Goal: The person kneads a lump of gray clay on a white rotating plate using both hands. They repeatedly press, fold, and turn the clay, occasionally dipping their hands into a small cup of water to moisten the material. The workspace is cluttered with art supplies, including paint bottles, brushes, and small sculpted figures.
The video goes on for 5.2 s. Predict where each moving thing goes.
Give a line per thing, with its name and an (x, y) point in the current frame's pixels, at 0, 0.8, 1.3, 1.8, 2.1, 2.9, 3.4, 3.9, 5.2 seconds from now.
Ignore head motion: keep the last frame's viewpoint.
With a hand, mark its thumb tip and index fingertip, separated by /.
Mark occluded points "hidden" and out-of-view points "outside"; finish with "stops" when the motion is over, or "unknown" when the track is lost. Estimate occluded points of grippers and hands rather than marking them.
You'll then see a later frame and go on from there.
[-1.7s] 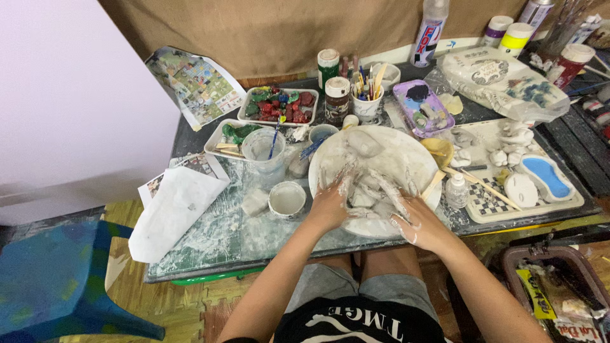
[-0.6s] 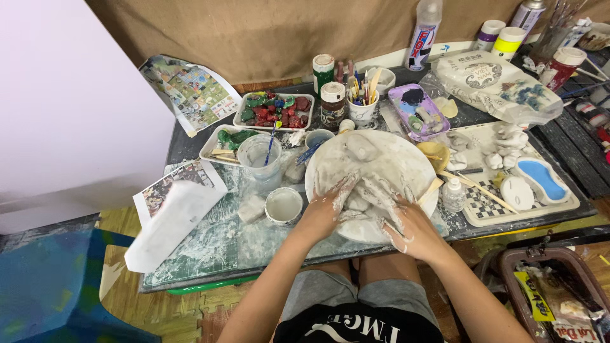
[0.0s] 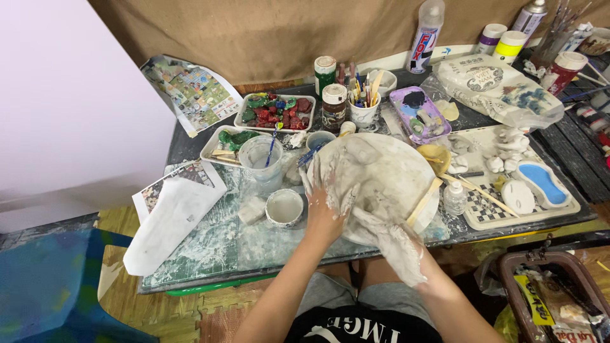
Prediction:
lump of wet gray clay: (347, 191) (351, 197) (354, 195) hidden hidden (356, 199) (363, 199) (359, 201) (345, 184)
left hand: (351, 200)/(349, 174) (365, 211)/(337, 169) (354, 217)/(356, 180) (359, 209)/(365, 186) (358, 203)/(365, 181) (367, 220)/(369, 200) (358, 203)/(357, 185) (354, 197)/(347, 180) (334, 208)/(333, 175)
right hand: (394, 227)/(375, 210) (392, 232)/(414, 185) (388, 233)/(406, 191) (422, 212)/(392, 192) (428, 206)/(400, 197) (471, 189)/(424, 156) (393, 214)/(385, 184) (364, 236)/(372, 196) (374, 209)/(371, 174)

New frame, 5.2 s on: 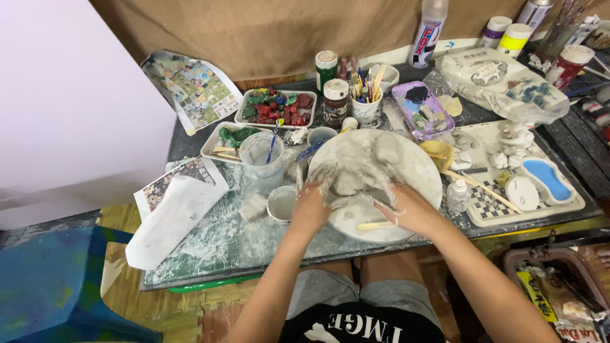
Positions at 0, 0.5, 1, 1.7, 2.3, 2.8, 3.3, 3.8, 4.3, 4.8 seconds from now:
lump of wet gray clay: (347, 183) (346, 189) (345, 187) (351, 193) (364, 192) (334, 203) (352, 208) (348, 192) stops
small white water cup: (283, 204) (283, 204) (283, 204) (286, 209) (282, 208) (284, 210) (343, 179) (371, 167) (375, 166) (362, 166)
left hand: (336, 207)/(334, 174) (349, 200)/(334, 172) (350, 209)/(326, 162) (291, 218)/(281, 201) (297, 224)/(280, 203) (292, 235)/(296, 221) (342, 221)/(342, 191) (351, 210)/(339, 176) (343, 215)/(344, 182) (335, 192)/(329, 167)
right hand: (376, 208)/(373, 173) (358, 211)/(370, 174) (357, 198)/(357, 173) (343, 205)/(344, 178) (357, 198)/(360, 175) (322, 214)/(316, 193) (370, 178)/(363, 171) (389, 165)/(389, 146) (393, 163)/(395, 148) (390, 161)/(388, 156)

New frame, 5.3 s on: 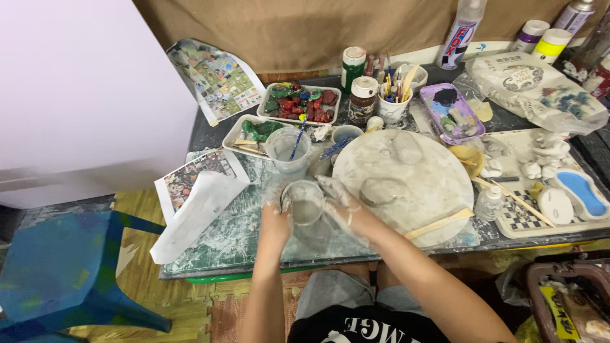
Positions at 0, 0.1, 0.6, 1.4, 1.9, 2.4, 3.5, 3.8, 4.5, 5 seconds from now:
small white water cup: (304, 204) (304, 206) (307, 212) (317, 208) stops
left hand: (289, 201)/(290, 185) (289, 205)/(290, 190) (293, 205)/(299, 190) (326, 200)/(322, 181) (382, 206)/(394, 176) (376, 200)/(373, 173) (365, 192)/(360, 164) (366, 188)/(360, 166) (359, 183)/(355, 163) (357, 191)/(351, 174)
right hand: (315, 198)/(317, 180) (311, 208)/(313, 181) (415, 200)/(417, 180) (444, 234)/(437, 210) (439, 232)/(433, 213) (419, 209)/(410, 182) (393, 229)/(392, 200) (395, 223)/(401, 181) (385, 232)/(385, 189) (388, 220)/(390, 189)

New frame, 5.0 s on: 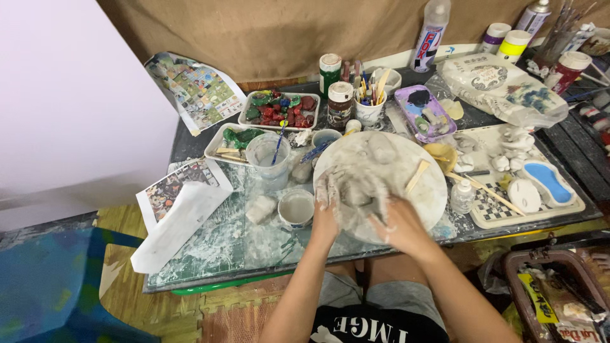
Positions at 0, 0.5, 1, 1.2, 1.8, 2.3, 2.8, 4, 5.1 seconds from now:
lump of wet gray clay: (356, 191) (357, 196) (358, 195) (356, 197) (358, 202) (364, 200) (368, 198) (361, 202) (370, 199)
left hand: (335, 193)/(329, 177) (337, 187)/(338, 174) (337, 190)/(336, 176) (340, 197)/(332, 177) (342, 203)/(342, 185) (349, 202)/(348, 182) (370, 212)/(350, 179) (353, 233)/(334, 191) (355, 201)/(342, 178)
right hand: (366, 218)/(366, 188) (357, 228)/(359, 199) (371, 220)/(374, 180) (356, 225)/(356, 181) (375, 232)/(376, 183) (377, 220)/(382, 175) (411, 210)/(408, 180) (358, 212)/(374, 177) (368, 212)/(372, 180)

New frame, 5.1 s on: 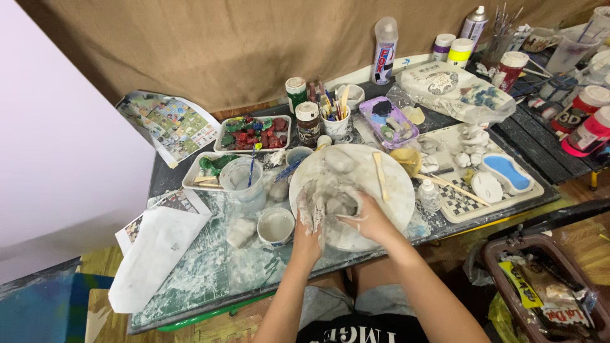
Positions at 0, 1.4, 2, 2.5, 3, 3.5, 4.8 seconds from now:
lump of wet gray clay: (336, 205) (341, 209) (343, 213) (327, 217) (319, 221) (355, 197) (350, 190)
left hand: (322, 209)/(308, 188) (328, 203)/(326, 184) (335, 213)/(335, 201) (281, 193)/(293, 174) (286, 192)/(305, 180) (345, 207)/(337, 196) (341, 181)/(322, 166)
right hand: (337, 217)/(337, 187) (352, 201)/(345, 193) (357, 197)/(352, 192) (333, 238)/(328, 214) (334, 249)/(322, 226) (366, 182)/(356, 176) (359, 197)/(354, 186)

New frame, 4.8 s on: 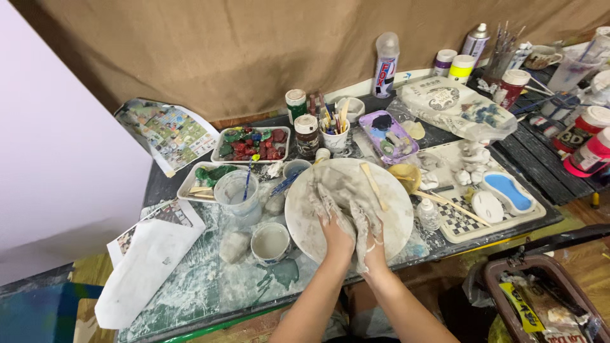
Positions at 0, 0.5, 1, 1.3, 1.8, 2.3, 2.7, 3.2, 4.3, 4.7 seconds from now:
lump of wet gray clay: (348, 208) (359, 201) (375, 203) (364, 177) (380, 174) (339, 185) (339, 189) (347, 206) (352, 205) (355, 210)
left hand: (338, 198)/(319, 182) (356, 206)/(348, 181) (386, 220)/(375, 165) (378, 202)/(363, 148) (393, 236)/(396, 182) (351, 192)/(336, 187) (338, 203)/(334, 196) (342, 207)/(339, 194) (350, 213)/(347, 197) (349, 209)/(345, 194)
right hand: (357, 215)/(352, 203) (386, 198)/(366, 179) (384, 194)/(371, 184) (363, 193)/(366, 163) (362, 147)/(358, 124) (386, 144)/(391, 115) (353, 199)/(352, 188) (363, 218)/(362, 207) (364, 210)/(357, 204) (364, 203)/(355, 196)

